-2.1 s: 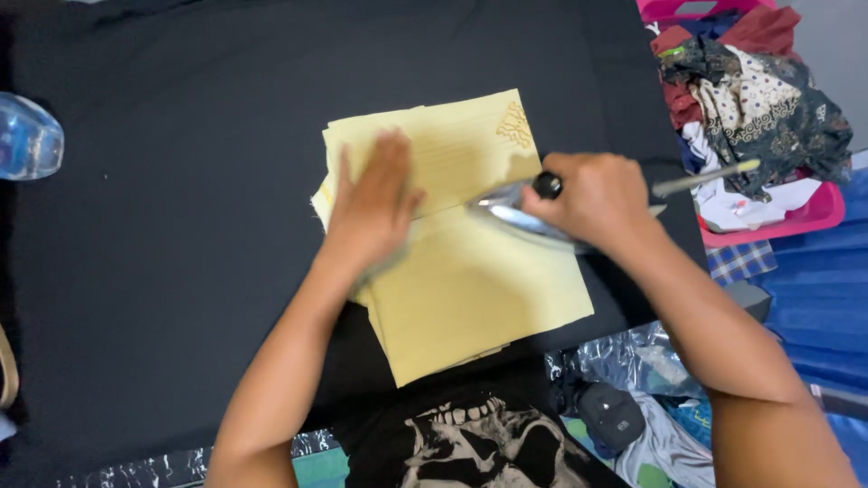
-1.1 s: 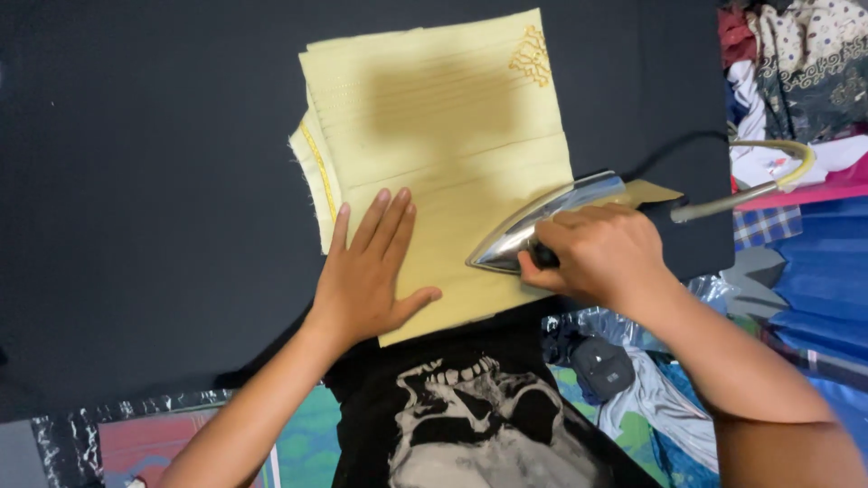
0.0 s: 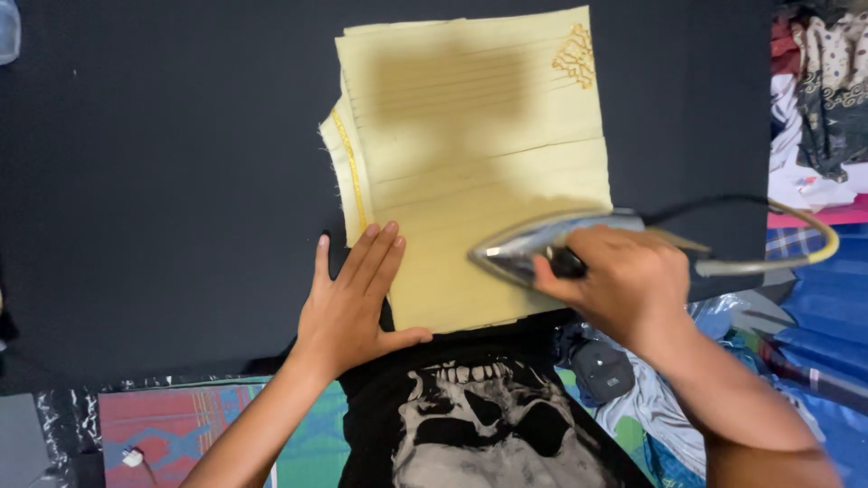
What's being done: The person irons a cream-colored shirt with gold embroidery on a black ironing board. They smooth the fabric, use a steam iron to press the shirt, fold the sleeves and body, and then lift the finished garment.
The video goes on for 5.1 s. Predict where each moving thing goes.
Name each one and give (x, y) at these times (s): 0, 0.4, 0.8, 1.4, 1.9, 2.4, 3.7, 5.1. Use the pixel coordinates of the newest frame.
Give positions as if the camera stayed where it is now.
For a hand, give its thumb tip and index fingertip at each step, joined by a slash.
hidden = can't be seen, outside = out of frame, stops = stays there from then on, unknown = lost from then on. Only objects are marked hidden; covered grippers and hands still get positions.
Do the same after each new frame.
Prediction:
cream shirt with gold embroidery: (475, 169) (475, 169) (475, 169) (475, 169) (475, 169) (475, 169) (481, 162) (431, 141)
steam iron with black handle: (570, 252) (535, 231) (556, 220) (695, 267) outside outside outside outside
left hand: (430, 339)/(403, 239) (431, 332)/(402, 245) (432, 324)/(402, 245) (426, 331)/(437, 284) (401, 314)/(440, 270) (393, 287)/(444, 271) (372, 287)/(414, 268) outside
right hand: (536, 265)/(584, 268) (471, 254)/(515, 248) (472, 252)/(509, 240) (626, 265)/(640, 265) outside outside (623, 276)/(603, 242) outside

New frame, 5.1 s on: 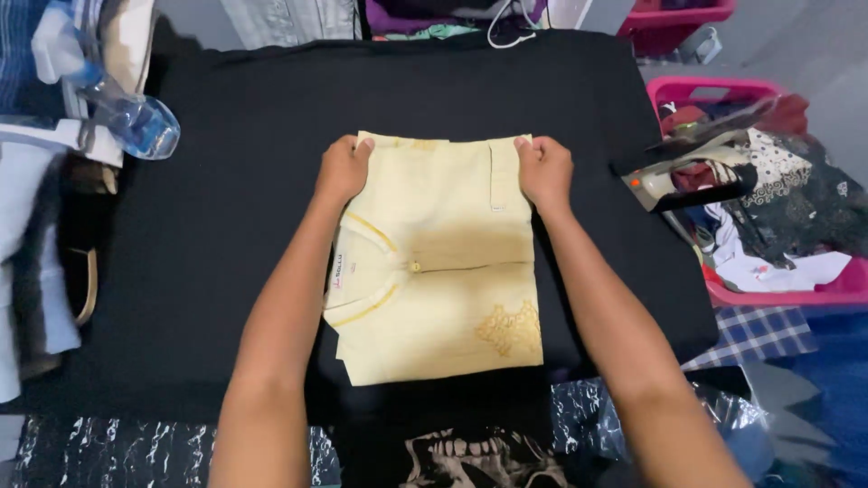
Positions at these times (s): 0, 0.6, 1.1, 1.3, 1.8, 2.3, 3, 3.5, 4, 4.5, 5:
cream shirt with gold embroidery: (437, 258) (436, 275) (432, 276) (431, 270) (435, 267) (446, 272) stops
steam iron with black handle: (692, 163) (692, 163) (692, 163) (692, 163) (692, 163) (692, 163) (692, 163) (711, 170) (533, 198) (501, 181) (473, 176)
left hand: (368, 140)/(365, 146) (370, 176)/(365, 169) (368, 171)/(361, 166) (362, 154)/(355, 156) (371, 159)/(353, 157) (437, 310)/(407, 244) (484, 396)/(470, 326) (504, 405)/(500, 326) (435, 224)/(417, 178) (401, 202)/(390, 163) (383, 184)/(389, 165)
right hand: (523, 141)/(527, 147) (514, 168)/(514, 155) (518, 164)/(513, 157) (525, 161)/(521, 159) (520, 160)/(526, 153) (481, 207)/(488, 173) (760, 256)/(769, 248) (788, 183)/(764, 193) (518, 192)/(548, 182) (488, 193)/(517, 177) (458, 188)/(488, 172)

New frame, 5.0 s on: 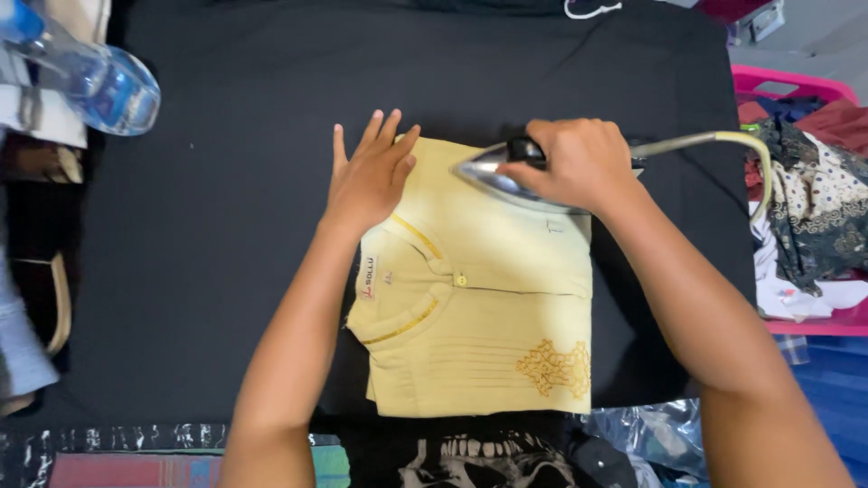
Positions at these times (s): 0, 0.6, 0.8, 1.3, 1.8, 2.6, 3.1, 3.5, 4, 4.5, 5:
steam iron with black handle: (542, 174) (529, 171) (531, 161) (520, 159) (532, 215) (517, 209) (493, 185) (486, 140) (581, 229) (575, 238) (568, 241)
left hand: (411, 157)/(417, 129) (415, 153)/(414, 132) (412, 148)/(414, 144) (409, 151)/(411, 138) (417, 156)/(411, 139) (407, 149)/(407, 138) (376, 132)/(384, 110) (382, 136)/(385, 114) (408, 164)/(401, 135) (394, 226)/(367, 226) (388, 226)/(377, 223)
right hand: (505, 172)/(543, 155) (489, 169)/(528, 150) (495, 145)/(537, 135) (471, 142)/(534, 136) (491, 209)/(538, 194) (472, 202)/(526, 191) (440, 175)/(494, 168) (440, 109)/(492, 105) (554, 223)/(589, 208) (547, 235)/(577, 215) (531, 239)/(563, 217)

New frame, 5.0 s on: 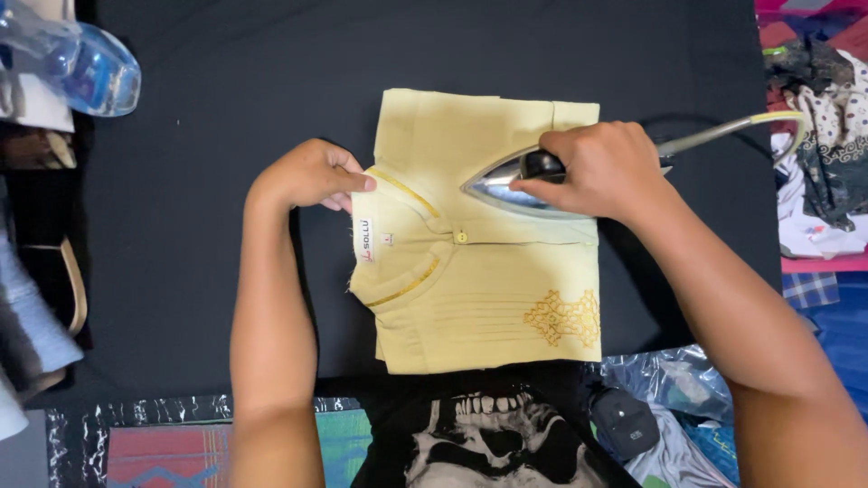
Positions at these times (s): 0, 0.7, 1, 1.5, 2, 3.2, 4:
steam iron with black handle: (553, 183) (543, 161) (566, 166) (568, 281) (537, 326) (794, 61) (784, 71)
left hand: (375, 186)/(366, 185) (373, 186)/(365, 190) (372, 184)/(361, 194) (398, 223)/(363, 181) (426, 335)/(399, 275) (402, 327)/(367, 317) (412, 327)/(384, 325)
right hand: (520, 188)/(553, 162) (509, 153)/(552, 136) (541, 153)/(603, 145) (537, 300)/(579, 286) (492, 381)/(520, 350) outside/(846, 77) (835, 100)/(846, 92)

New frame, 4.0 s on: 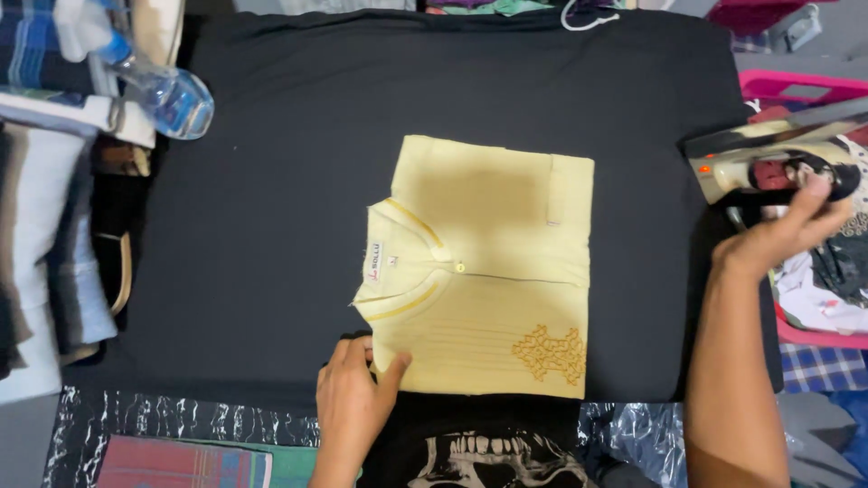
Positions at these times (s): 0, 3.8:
cream shirt with gold embroidery: (479, 268) outside
right hand: (820, 184)/(832, 178) outside

